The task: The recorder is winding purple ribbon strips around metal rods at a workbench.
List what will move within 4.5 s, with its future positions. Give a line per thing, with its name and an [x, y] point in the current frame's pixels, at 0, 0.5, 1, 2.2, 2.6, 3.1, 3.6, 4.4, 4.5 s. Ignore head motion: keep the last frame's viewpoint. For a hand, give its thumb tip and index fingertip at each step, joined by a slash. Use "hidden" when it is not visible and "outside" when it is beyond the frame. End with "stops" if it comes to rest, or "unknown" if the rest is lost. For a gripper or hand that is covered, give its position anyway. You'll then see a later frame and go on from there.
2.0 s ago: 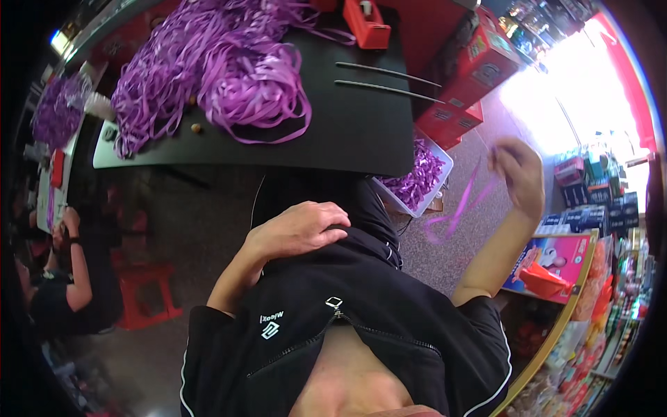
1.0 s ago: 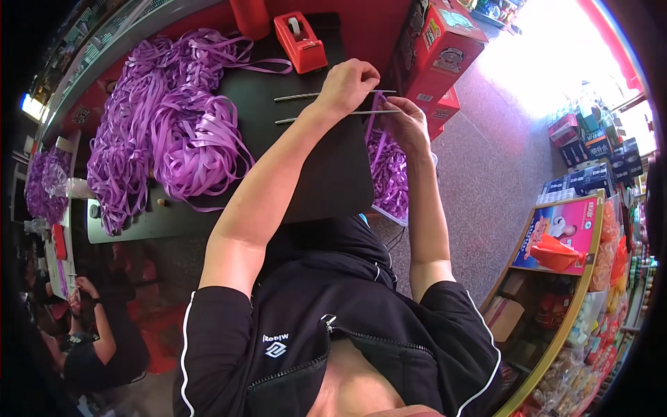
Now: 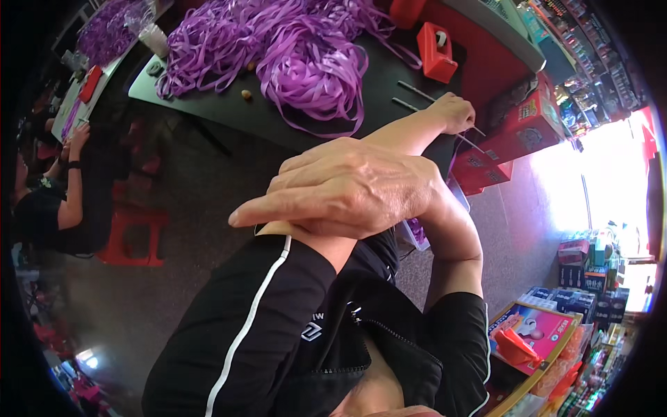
purple ribbon strip: [456, 151] [451, 153] [448, 148] hidden [460, 146] [452, 141] [456, 134] [451, 137] [449, 141]
right hand: [298, 223]/[255, 209] [315, 234]/[274, 217] [314, 229]/[292, 210] [433, 227]/[430, 226] [470, 146]/[465, 138] [464, 136]/[449, 128] [456, 133]/[447, 128] [441, 147]/[441, 143] [437, 152]/[438, 148]

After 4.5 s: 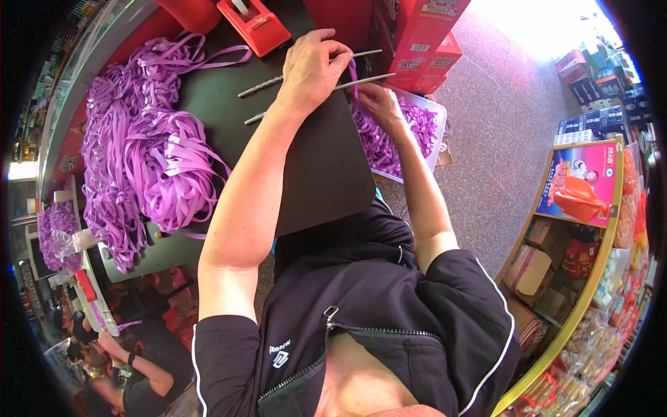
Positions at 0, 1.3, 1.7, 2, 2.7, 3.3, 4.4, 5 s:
purple ribbon strip: [354, 79] [371, 117] [373, 139] [388, 148] [404, 143] [347, 23] [372, 113] [368, 90]
right hand: [357, 95]/[356, 89] [389, 180]/[387, 174] [393, 229]/[391, 224] [410, 255]/[411, 249] [467, 263]/[457, 241] outside [429, 163]/[404, 145] [462, 115]/[417, 78]

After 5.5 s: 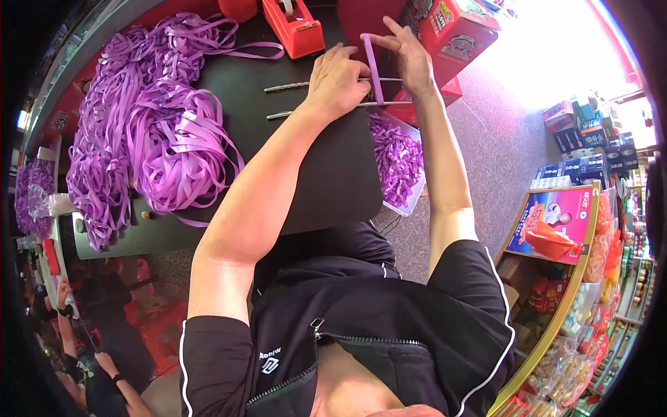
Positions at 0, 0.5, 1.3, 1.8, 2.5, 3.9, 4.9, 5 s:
purple ribbon strip: [374, 71] [375, 92] [381, 97] [379, 95] hidden hidden hidden hidden
left hand: [364, 83]/[366, 72] [362, 83]/[366, 72] [372, 94]/[378, 94] [341, 61]/[361, 73] [340, 58]/[378, 65] [334, 58]/[375, 51] [325, 56]/[373, 43] [325, 55]/[372, 43]
right hand: [410, 28]/[385, 20] [401, 101]/[385, 89] [418, 104]/[399, 100] [414, 98]/[402, 96] outside/[313, 8] [318, 22]/[327, 29] stops

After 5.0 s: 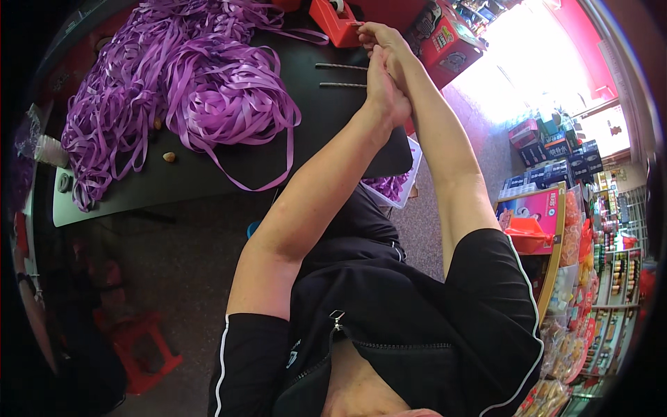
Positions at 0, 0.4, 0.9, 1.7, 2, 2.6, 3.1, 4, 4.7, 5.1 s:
left hand: [371, 48]/[403, 47] [382, 55]/[396, 61] [395, 64]/[399, 72] [395, 66]/[393, 67] [393, 65]/[388, 62] [396, 64]/[388, 66] [396, 64]/[391, 68] [389, 63]/[392, 64] unknown
right hand: [359, 28]/[359, 31] [389, 40]/[382, 47] [409, 68]/[399, 73] [413, 74]/[401, 75] [415, 73]/[408, 73] [394, 83]/[395, 85] [395, 87]/[402, 85] [390, 90]/[375, 84] [396, 85]/[390, 84] [404, 84]/[399, 86]

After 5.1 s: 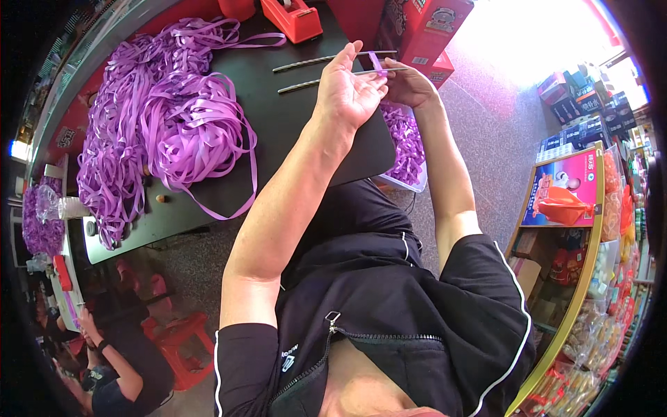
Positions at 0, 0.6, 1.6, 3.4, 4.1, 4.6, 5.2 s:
right hand: [387, 60]/[382, 63] [396, 56]/[394, 66] [367, 59]/[355, 68] [385, 56]/[387, 57] [401, 34]/[401, 39] [372, 56]/[368, 54] [384, 66]/[384, 79]

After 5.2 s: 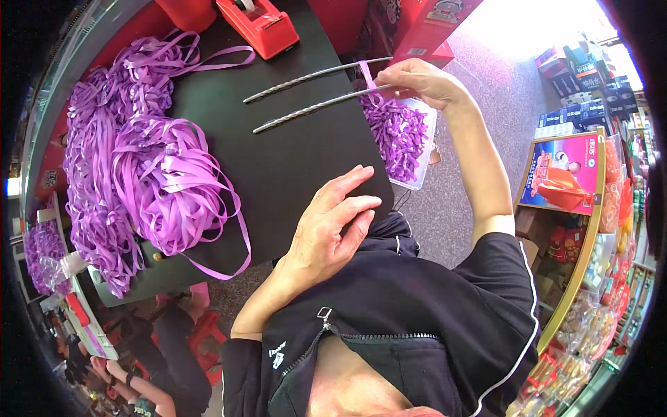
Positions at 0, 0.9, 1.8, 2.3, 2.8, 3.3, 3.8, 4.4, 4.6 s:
purple ribbon strip: [369, 81] [368, 83] [371, 82] [373, 82] [385, 80] hidden hidden hidden hidden
left hand: [368, 213]/[379, 201] [362, 208]/[371, 199] [361, 210]/[371, 201] [361, 209]/[369, 202] [360, 210]/[371, 203] [356, 214]/[367, 203] [278, 279]/[274, 274] [184, 288]/[179, 282] [184, 289]/[179, 283]
right hand: [380, 76]/[379, 89] [365, 63]/[358, 62] [377, 60]/[366, 64] [376, 83]/[373, 92] [389, 71]/[378, 56] [409, 138]/[419, 121] [450, 60]/[443, 47] [175, 146]/[179, 134] [163, 155]/[164, 141]

